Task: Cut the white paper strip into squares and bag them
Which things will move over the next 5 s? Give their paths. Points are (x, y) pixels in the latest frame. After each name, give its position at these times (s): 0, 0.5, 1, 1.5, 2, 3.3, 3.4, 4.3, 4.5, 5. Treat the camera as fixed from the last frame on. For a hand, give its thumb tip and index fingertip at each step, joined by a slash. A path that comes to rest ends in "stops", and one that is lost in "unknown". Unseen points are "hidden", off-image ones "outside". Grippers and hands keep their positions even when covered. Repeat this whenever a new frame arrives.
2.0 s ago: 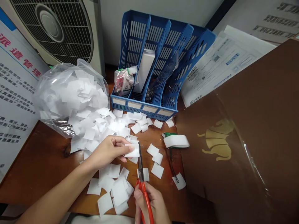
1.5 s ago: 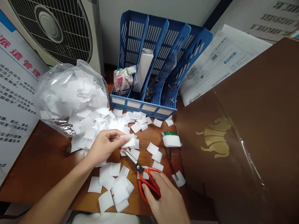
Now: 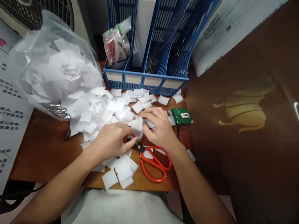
white paper strip: (149, 123) (153, 122) (155, 122) (153, 117) (155, 119) (150, 117) (150, 117) (147, 121) stops
white paper square: (126, 118) (132, 121) (137, 124) (130, 116) (139, 122) (136, 124) (136, 124) (139, 126) (140, 126) (138, 123)
left hand: (136, 138)/(132, 138) (145, 142)/(135, 138) (136, 136)/(136, 134) (125, 119)/(130, 118) (132, 127)/(140, 129) (139, 119)/(140, 119) (139, 119)/(140, 120) (140, 123)/(139, 122) (141, 122)/(138, 122) (138, 120)/(140, 121)
right hand: (145, 124)/(139, 120) (149, 121)/(150, 119) (148, 121)/(150, 120) (148, 115)/(143, 118) (144, 118)/(139, 121) (144, 122)/(136, 120) (145, 122)/(137, 121) (140, 124)/(140, 128) (141, 123)/(141, 125) (140, 121)/(142, 122)

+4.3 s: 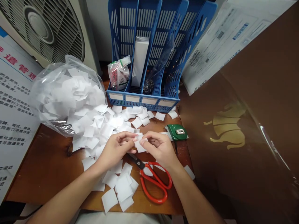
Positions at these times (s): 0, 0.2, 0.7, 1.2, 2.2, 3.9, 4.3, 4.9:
red-handled scissors: (148, 174) (148, 174) (148, 174) (148, 174) (148, 174) (177, 192) (169, 185) (157, 174)
white paper strip: (146, 141) (145, 141) (144, 139) (144, 139) (149, 140) (151, 138) (151, 138) (153, 138)
right hand: (140, 140)/(140, 144) (142, 139)/(142, 141) (140, 137)/(143, 138) (140, 138)/(143, 140) (143, 138)/(142, 140) (166, 202)/(171, 204) unknown

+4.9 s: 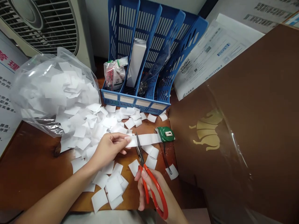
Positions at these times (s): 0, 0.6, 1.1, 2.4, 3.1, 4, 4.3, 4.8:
red-handled scissors: (147, 174) (145, 174) (144, 175) (137, 180) stops
white paper strip: (145, 139) (145, 140) (145, 140) (166, 136) (141, 136) (144, 139) (144, 138) (144, 142)
white paper square: (132, 141) (132, 141) (131, 141) (121, 133) (126, 139) (134, 142) stops
left hand: (132, 137)/(132, 139) (132, 138)/(132, 141) (131, 139)/(132, 140) (123, 132)/(117, 144) (128, 140)/(127, 144) (138, 146)/(137, 148) (137, 146)/(138, 148) (134, 143)/(136, 147)
right hand: (141, 168)/(136, 182) (139, 169)/(135, 183) (137, 171)/(134, 185) (159, 147)/(166, 143) (145, 135)/(136, 135) (140, 138)/(138, 138) (139, 137)/(137, 136) (138, 139)/(134, 141)

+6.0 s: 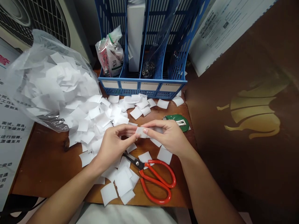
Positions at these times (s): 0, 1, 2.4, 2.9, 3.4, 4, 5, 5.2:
red-handled scissors: (149, 175) (149, 175) hidden (162, 167) (158, 164) (159, 166) (157, 170) (148, 170)
white paper strip: (149, 132) (151, 131) (151, 128) (152, 128) (152, 128) (152, 128) (173, 123) (173, 123)
white paper square: (142, 132) (141, 132) (140, 129) (141, 129) (141, 129) (141, 129) (136, 126) (126, 119)
left hand: (142, 137)/(140, 130) (141, 130)/(140, 132) (140, 126)/(137, 130) (140, 125)/(137, 130) (142, 125)/(138, 131) (142, 126)/(139, 130) (136, 123)/(132, 128) (126, 116)/(120, 123)
right hand: (143, 130)/(141, 130) (152, 133)/(147, 127) unknown

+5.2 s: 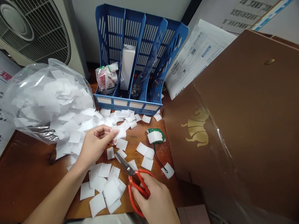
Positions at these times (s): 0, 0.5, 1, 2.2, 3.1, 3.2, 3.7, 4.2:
white paper strip: (155, 137) (151, 134) (138, 142) (139, 142) (141, 142) stops
white paper square: (120, 133) (118, 134) (124, 136) (132, 142) stops
left hand: (120, 131)/(115, 135) (119, 135)/(120, 137) (122, 135)/(125, 134) (131, 144)/(133, 145) (131, 143)/(132, 144) (131, 142)/(132, 143) stops
right hand: (133, 185)/(134, 181) (152, 142)/(153, 137) (138, 142)/(133, 138) (137, 138)/(131, 136) (136, 141)/(133, 141) (135, 142)/(132, 140) stops

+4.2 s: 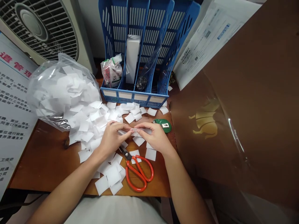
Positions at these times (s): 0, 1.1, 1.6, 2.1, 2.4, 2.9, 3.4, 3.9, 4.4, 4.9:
red-handled scissors: (135, 166) (135, 166) (135, 166) (134, 165) (139, 167) (161, 179) (155, 178) (148, 162) (148, 161) (145, 161)
right hand: (137, 130)/(134, 129) (138, 131)/(135, 130) (142, 162)/(142, 167) (147, 177)/(140, 168) (152, 176)/(148, 174) (150, 182)/(152, 185) (148, 179)/(149, 191) (141, 154)/(136, 166) (139, 157)/(137, 160) (139, 152)/(135, 168)

